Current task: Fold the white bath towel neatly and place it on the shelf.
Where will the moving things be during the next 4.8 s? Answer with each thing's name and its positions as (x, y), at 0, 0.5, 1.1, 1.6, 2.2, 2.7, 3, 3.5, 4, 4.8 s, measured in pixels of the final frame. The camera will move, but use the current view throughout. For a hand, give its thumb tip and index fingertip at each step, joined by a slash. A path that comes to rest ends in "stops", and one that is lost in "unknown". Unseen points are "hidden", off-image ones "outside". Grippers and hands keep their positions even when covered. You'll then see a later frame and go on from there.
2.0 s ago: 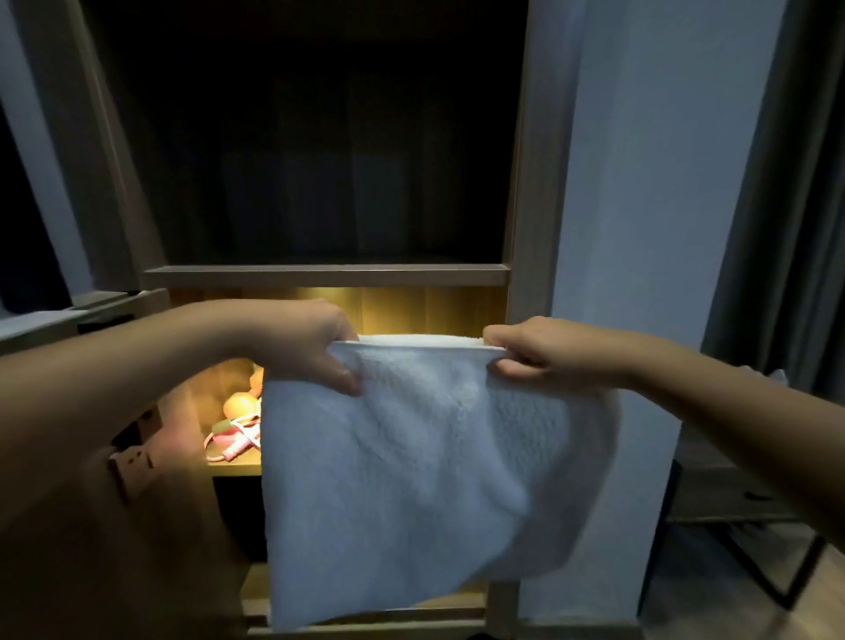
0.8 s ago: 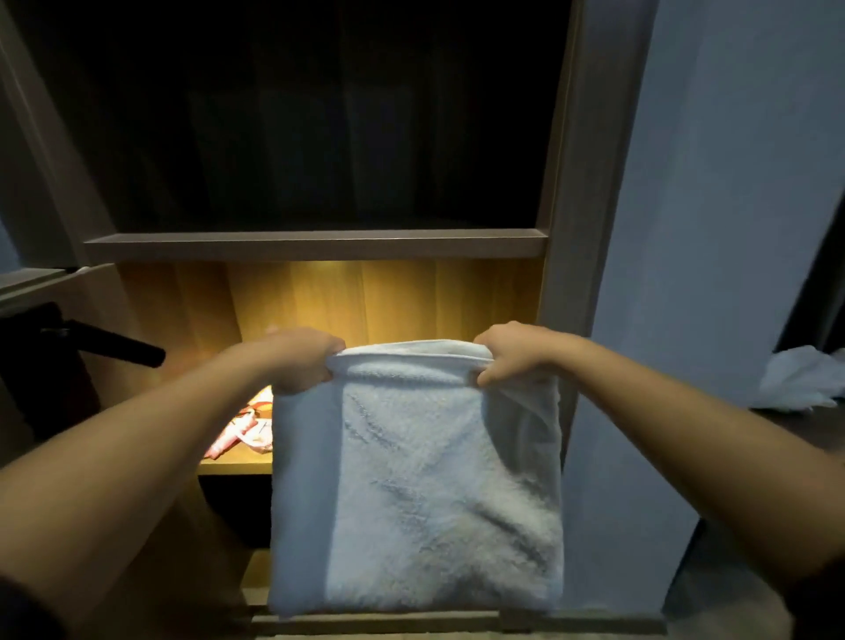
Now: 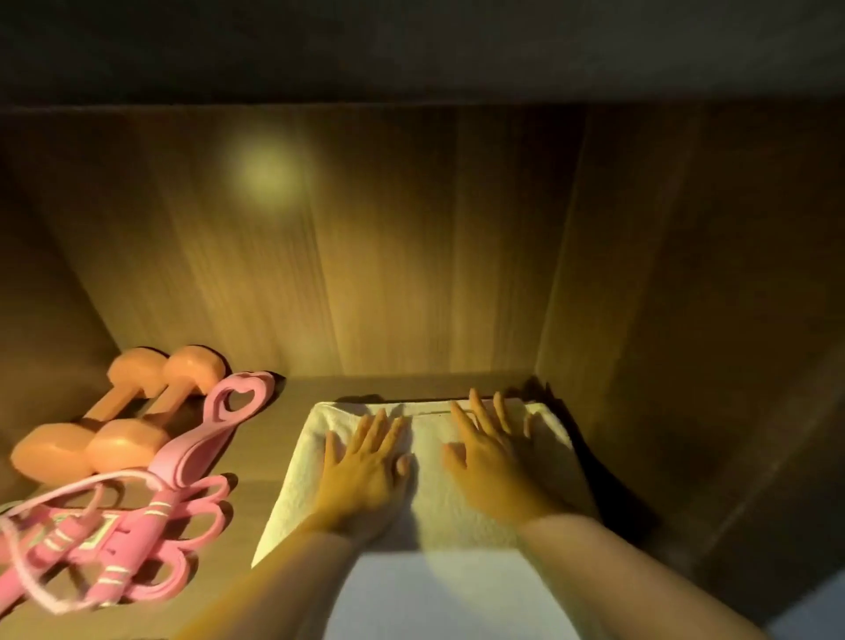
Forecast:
small white towel: (429, 521) (436, 566) (435, 559) (435, 568) (433, 564) (440, 590) (447, 606) (443, 584) (436, 575) (439, 553)
left hand: (408, 449)/(403, 409) (336, 521)/(345, 470) outside/(366, 618) outside/(379, 589) outside outside outside/(225, 639) outside outside/(436, 614) (318, 503)/(291, 493)
right hand: (445, 439)/(454, 395) (503, 500)/(496, 465) outside/(500, 633) outside/(479, 601) outside outside outside/(695, 612) outside outside (582, 469)/(583, 464)

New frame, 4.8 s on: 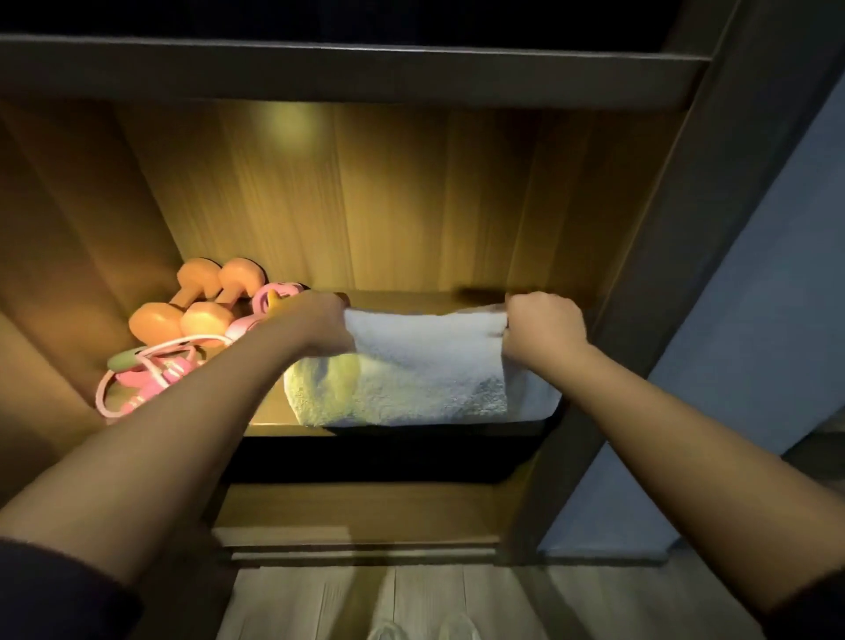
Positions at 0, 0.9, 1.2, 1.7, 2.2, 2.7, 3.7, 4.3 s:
small white towel: (422, 367) (422, 361) (420, 362) (419, 353) (419, 357) (419, 358) (353, 533) (365, 621)
left hand: (352, 336)/(335, 330) (407, 342)/(395, 316) (393, 332)/(367, 319) (322, 334)/(315, 356) (341, 342)/(340, 355) (346, 324)/(322, 350) (267, 449)/(222, 404) (272, 546)/(250, 461)
right hand: (512, 324)/(513, 321) (450, 315)/(452, 292) (430, 343)/(431, 316) (423, 337)/(422, 314) (422, 345)/(419, 319) (423, 351)/(420, 322) (485, 409)/(478, 314) (608, 423)/(589, 338)

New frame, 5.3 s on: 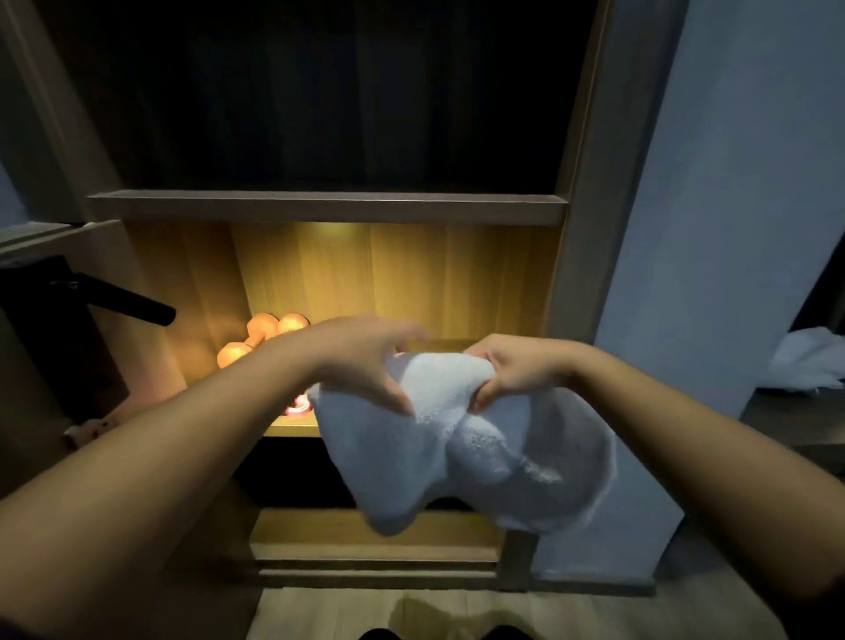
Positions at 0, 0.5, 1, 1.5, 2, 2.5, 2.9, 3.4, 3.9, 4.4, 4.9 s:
small white towel: (456, 442) (416, 494) (417, 276) (434, 384) (440, 362) (436, 377) (435, 373) (438, 349) (433, 340) stops
left hand: (412, 412)/(434, 340) (386, 428)/(390, 408) (374, 293)/(382, 277) (392, 419)/(398, 407) (407, 324)/(410, 309) (400, 349)/(388, 334) (429, 403)/(427, 352) (432, 374)/(428, 330) (424, 330)/(414, 306) (408, 328)/(397, 315) (410, 358)/(399, 334)
right hand: (468, 406)/(455, 390) (497, 434)/(492, 429) (484, 292)/(477, 281) (482, 416)/(476, 411) (490, 332)/(483, 318) (451, 359)/(459, 347) (451, 374)/(469, 355) (478, 371)/(463, 336) (445, 322)/(458, 311) (451, 336)/(458, 325) (460, 354)/(464, 336)

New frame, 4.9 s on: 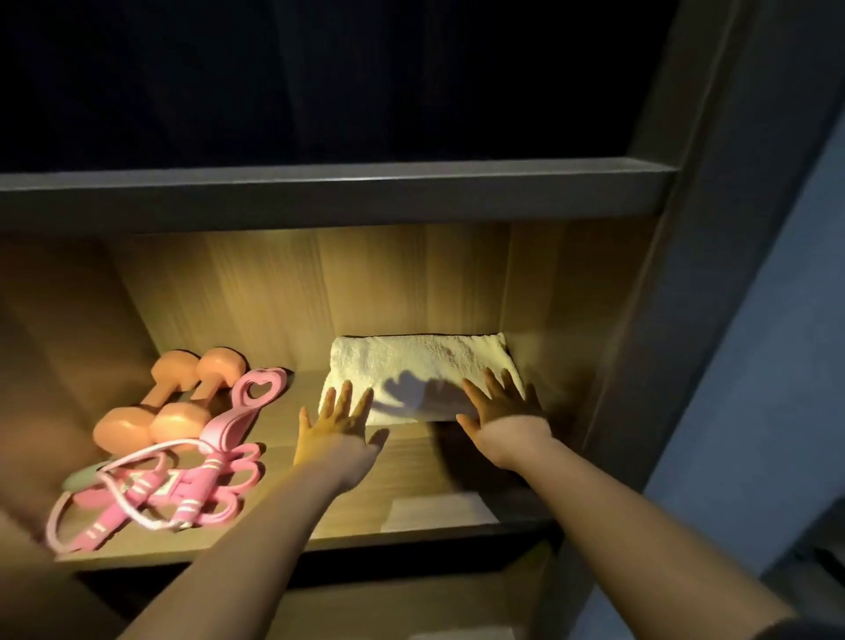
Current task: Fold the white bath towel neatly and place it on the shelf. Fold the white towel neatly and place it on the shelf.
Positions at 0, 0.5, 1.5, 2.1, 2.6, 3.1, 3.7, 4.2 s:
large white towel: hidden outside outside outside outside outside (827, 324) (818, 338)
left hand: (386, 425)/(367, 383) outside/(445, 560) (568, 347)/(505, 329) outside outside outside outside/(822, 337) outside/(822, 351)
right hand: (461, 411)/(463, 378) (569, 616)/(557, 522) (610, 348)/(531, 294) outside outside outside outside outside

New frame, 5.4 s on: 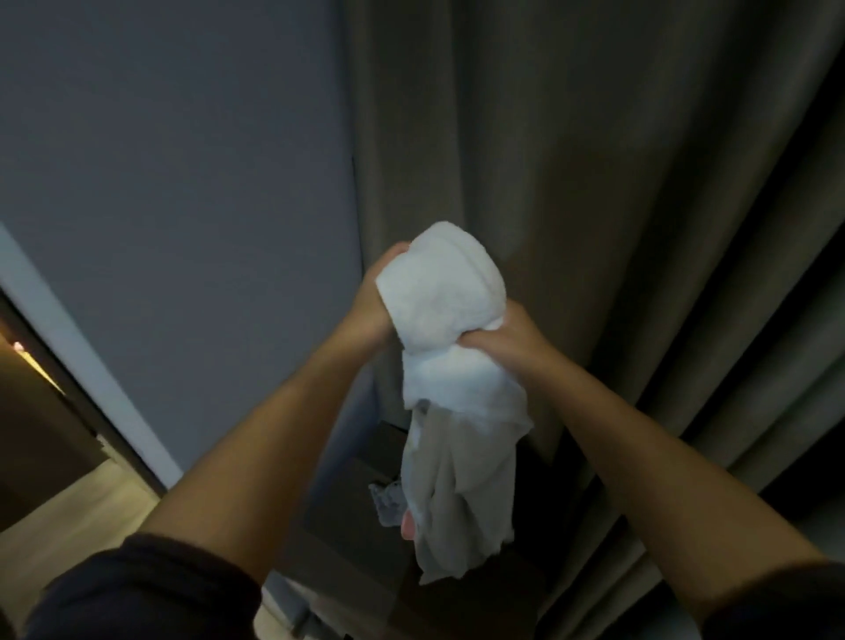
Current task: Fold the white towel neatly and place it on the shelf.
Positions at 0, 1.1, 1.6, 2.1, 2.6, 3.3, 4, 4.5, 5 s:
large white towel: (456, 396) (333, 312) (235, 416) (303, 409) (351, 378) (296, 394) outside outside outside
left hand: (411, 284)/(430, 272) (287, 248)/(288, 229) (207, 321)/(205, 291) (283, 242)/(262, 203) (289, 192)/(248, 147) (185, 237)/(186, 221) outside outside outside
right hand: (448, 328)/(458, 297) (332, 130)/(309, 137) (285, 254)/(336, 244) (346, 332)/(323, 337) (381, 357)/(386, 342) (347, 225)/(340, 242) outside outside outside

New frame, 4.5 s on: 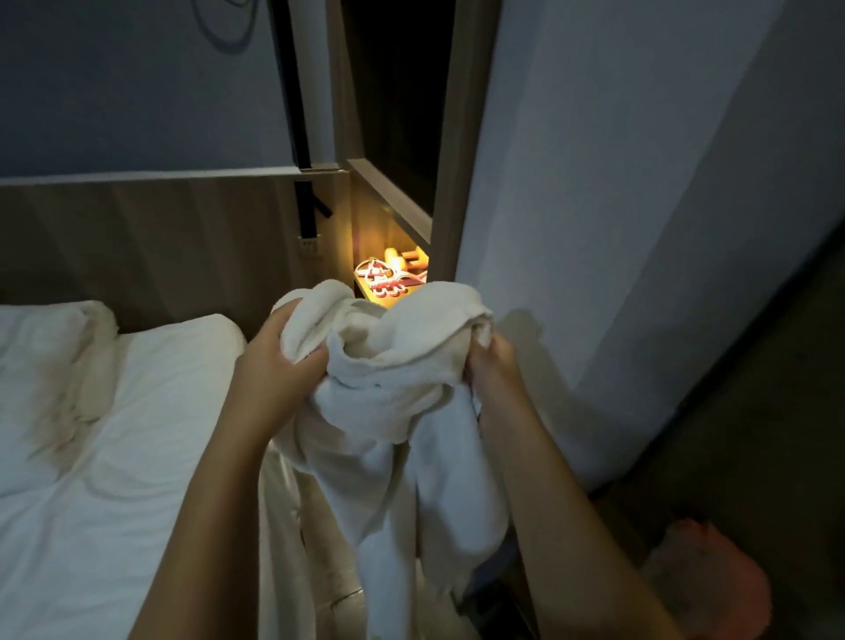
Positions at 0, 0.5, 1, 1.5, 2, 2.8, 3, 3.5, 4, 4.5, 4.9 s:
large white towel: (393, 422) (350, 302) (333, 240) (344, 242) (350, 239) (304, 267) (300, 254) (317, 230) (315, 204) (329, 194) (322, 193)
left hand: (335, 334)/(310, 300) (309, 248)/(293, 226) (317, 194)/(316, 181) (328, 216)/(331, 209) (356, 219)/(361, 210) (308, 204)/(303, 193) (313, 198)/(305, 186) (321, 212)/(329, 197) (312, 158)/(323, 133) (325, 131)/(326, 138) (315, 88)/(316, 101)
right hand: (463, 323)/(447, 337) (389, 252)/(382, 258) (366, 224)/(364, 218) (375, 227)/(373, 223) (376, 235)/(376, 228) (351, 247)/(344, 245) (346, 223)/(345, 223) (351, 163)/(338, 168) (340, 109)/(330, 111) (353, 94)/(361, 92) (342, 126)/(345, 134)

